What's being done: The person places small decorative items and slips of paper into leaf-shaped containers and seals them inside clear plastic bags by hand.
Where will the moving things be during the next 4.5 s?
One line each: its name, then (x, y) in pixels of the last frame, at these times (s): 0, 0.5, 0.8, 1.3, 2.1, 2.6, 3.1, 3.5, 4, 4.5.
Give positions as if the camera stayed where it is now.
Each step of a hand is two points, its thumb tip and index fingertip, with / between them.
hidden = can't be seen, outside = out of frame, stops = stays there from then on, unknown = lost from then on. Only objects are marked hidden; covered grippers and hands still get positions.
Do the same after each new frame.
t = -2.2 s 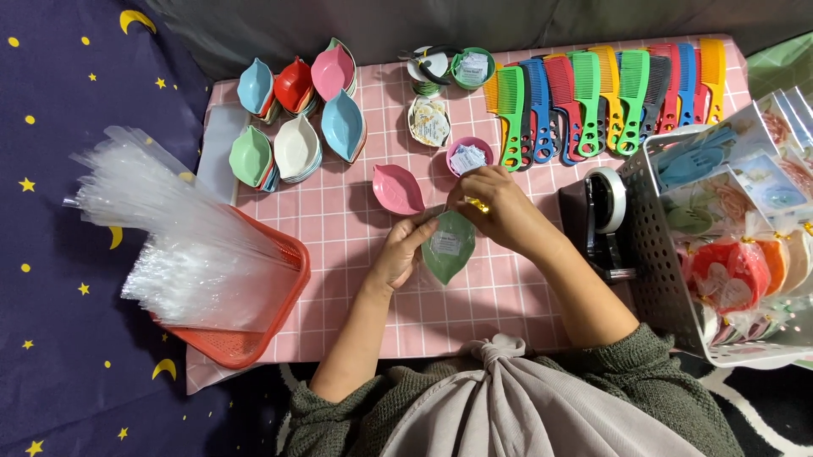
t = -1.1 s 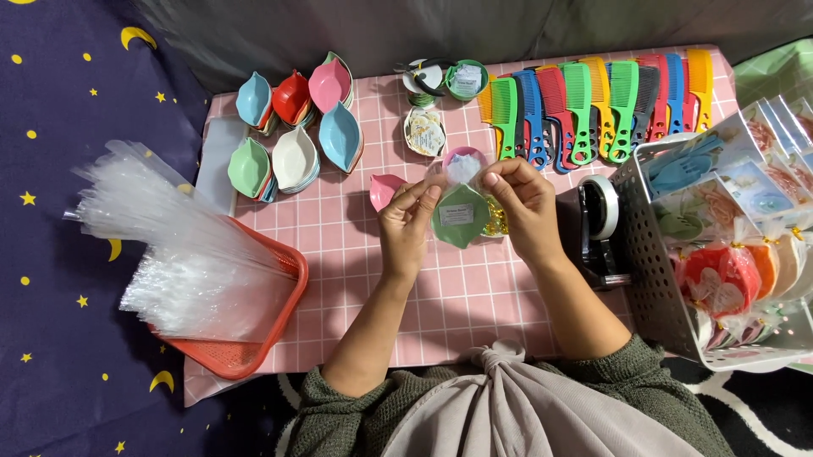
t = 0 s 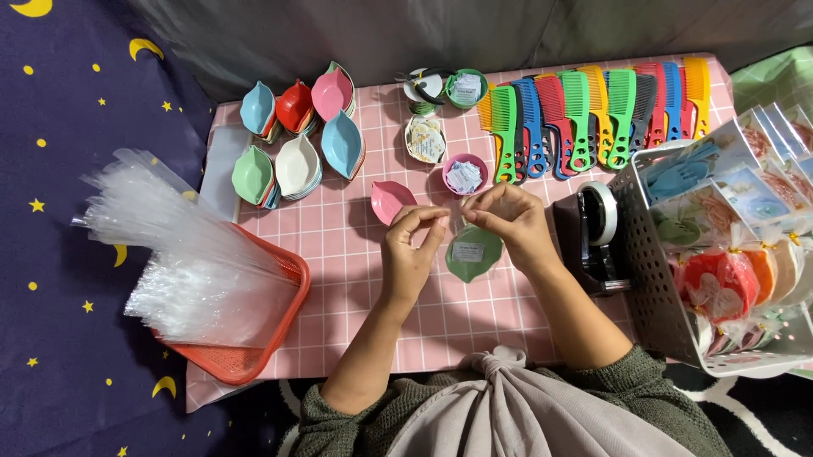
left hand: (443, 219)/(445, 210) (443, 216)/(443, 214) (447, 219)/(449, 215) (455, 233)/(451, 216) (447, 236)/(448, 231) (447, 234)/(446, 235) (449, 239)/(449, 238) (453, 245)/(449, 241) (451, 240)/(449, 241) (450, 236)/(450, 240)
right hand: (464, 217)/(479, 211) (449, 229)/(465, 225) (460, 223)/(473, 212) (466, 223)/(477, 207) (452, 236)/(460, 203) (455, 235)/(451, 231) (461, 232)/(452, 231) (467, 234)/(450, 235) stops

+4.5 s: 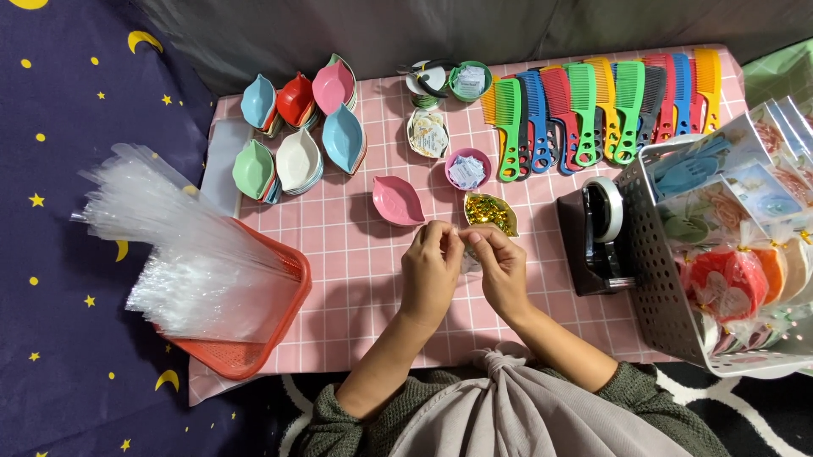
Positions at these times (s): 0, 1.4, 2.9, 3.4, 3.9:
left hand: (452, 233)/(451, 237) (453, 235)/(456, 242) (446, 237)/(450, 245) (442, 235)/(448, 240) (452, 252)/(458, 231)
right hand: (471, 234)/(457, 234) (468, 238)/(460, 239) (457, 241)/(456, 232) (450, 243)/(450, 238) (449, 246)/(452, 243)

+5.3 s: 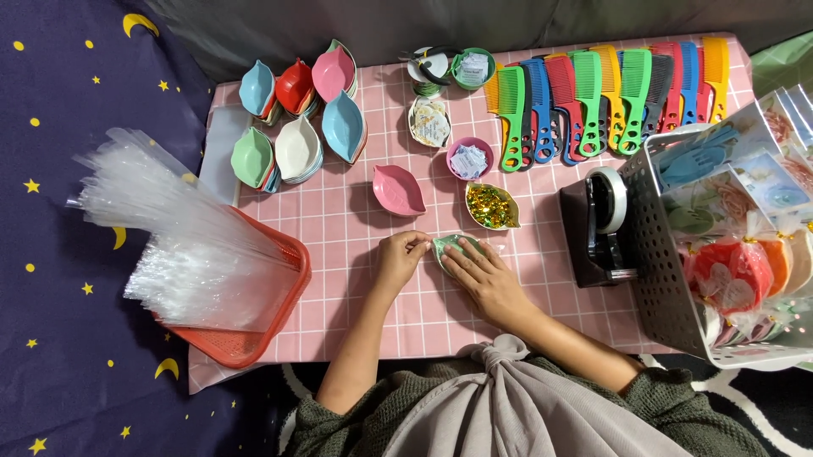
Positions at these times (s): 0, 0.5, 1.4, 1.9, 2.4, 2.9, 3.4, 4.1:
green leaf-shaped dish in clear plastic bag: (459, 255) (468, 264) (465, 242) (446, 231) (448, 238) (452, 247) (458, 248) (463, 247)
left hand: (430, 245)/(434, 240) (435, 250)/(439, 246) (442, 209)/(447, 209) (434, 193)/(438, 192) (441, 199)/(446, 198) (463, 211)/(468, 214) (475, 217)/(480, 215) (477, 215)/(482, 213)
right hand: (454, 280)/(443, 258) (472, 295)/(478, 251) (466, 280)/(481, 238) (483, 219)/(485, 212) (489, 217)/(489, 212) (487, 219)/(487, 220) stops

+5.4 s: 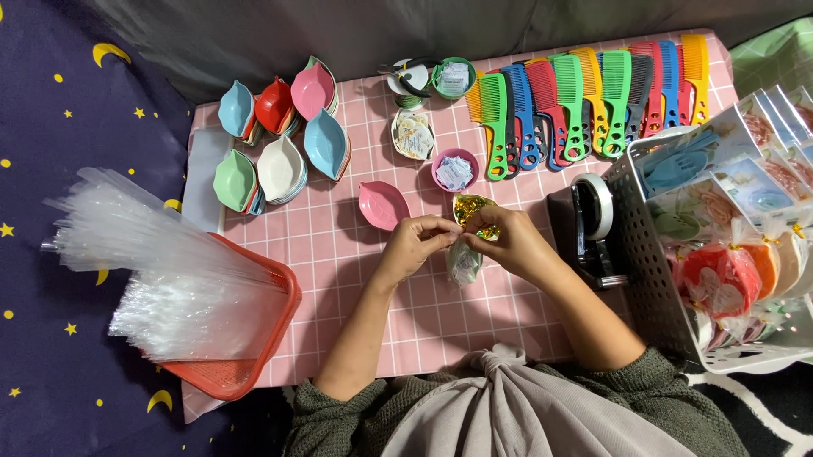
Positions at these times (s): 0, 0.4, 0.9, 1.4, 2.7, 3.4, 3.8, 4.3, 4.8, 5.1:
green leaf-shaped dish in clear plastic bag: (464, 261) (458, 258) (455, 266) (457, 266) (461, 268) (462, 269) (460, 281) (464, 271) (462, 273) (457, 277)
gold twist tie: (461, 234) (462, 230) hidden hidden (454, 246) (458, 251) (449, 250) (445, 253) (441, 255) (439, 257)
left hand: (460, 236)/(464, 226) (452, 234)/(459, 225) (447, 234)/(454, 230) (445, 236)/(450, 233) (448, 249)/(452, 246) (450, 252)/(455, 250) (444, 253)/(447, 248) (447, 253)/(449, 248) (442, 251)/(439, 243) (433, 251)/(421, 243)
right hand: (462, 241)/(466, 235) (467, 236)/(467, 233) (458, 243)/(461, 240) (458, 242)/(460, 240) (458, 243)/(457, 242) (462, 243)/(460, 243) (456, 254)/(454, 243) (454, 272)/(455, 252) (452, 275)/(451, 257) (450, 299)/(448, 262)

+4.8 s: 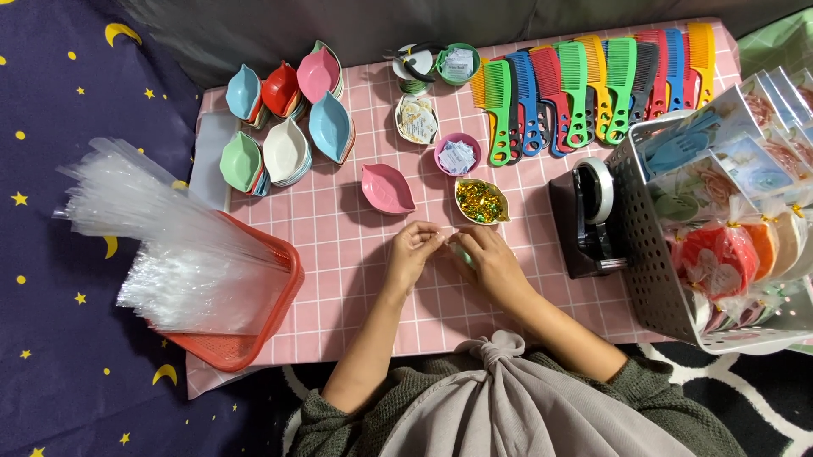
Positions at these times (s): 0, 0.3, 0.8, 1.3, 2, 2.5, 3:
green leaf-shaped dish in clear plastic bag: (462, 256) (458, 261) (459, 258) (460, 258) (463, 259) (463, 258) (471, 274)
left hand: (443, 235)/(440, 228) (435, 236)/(423, 229) (426, 233)/(425, 228) (427, 234)/(426, 230) (426, 234)/(425, 230) (422, 240)/(424, 234) (357, 238)/(362, 242)
right hand: (453, 258)/(452, 240) (450, 281)/(449, 244) (454, 288)/(449, 255) (455, 287)/(450, 256) (479, 292)/(466, 270) (477, 292)/(467, 269) (480, 279)/(481, 250)

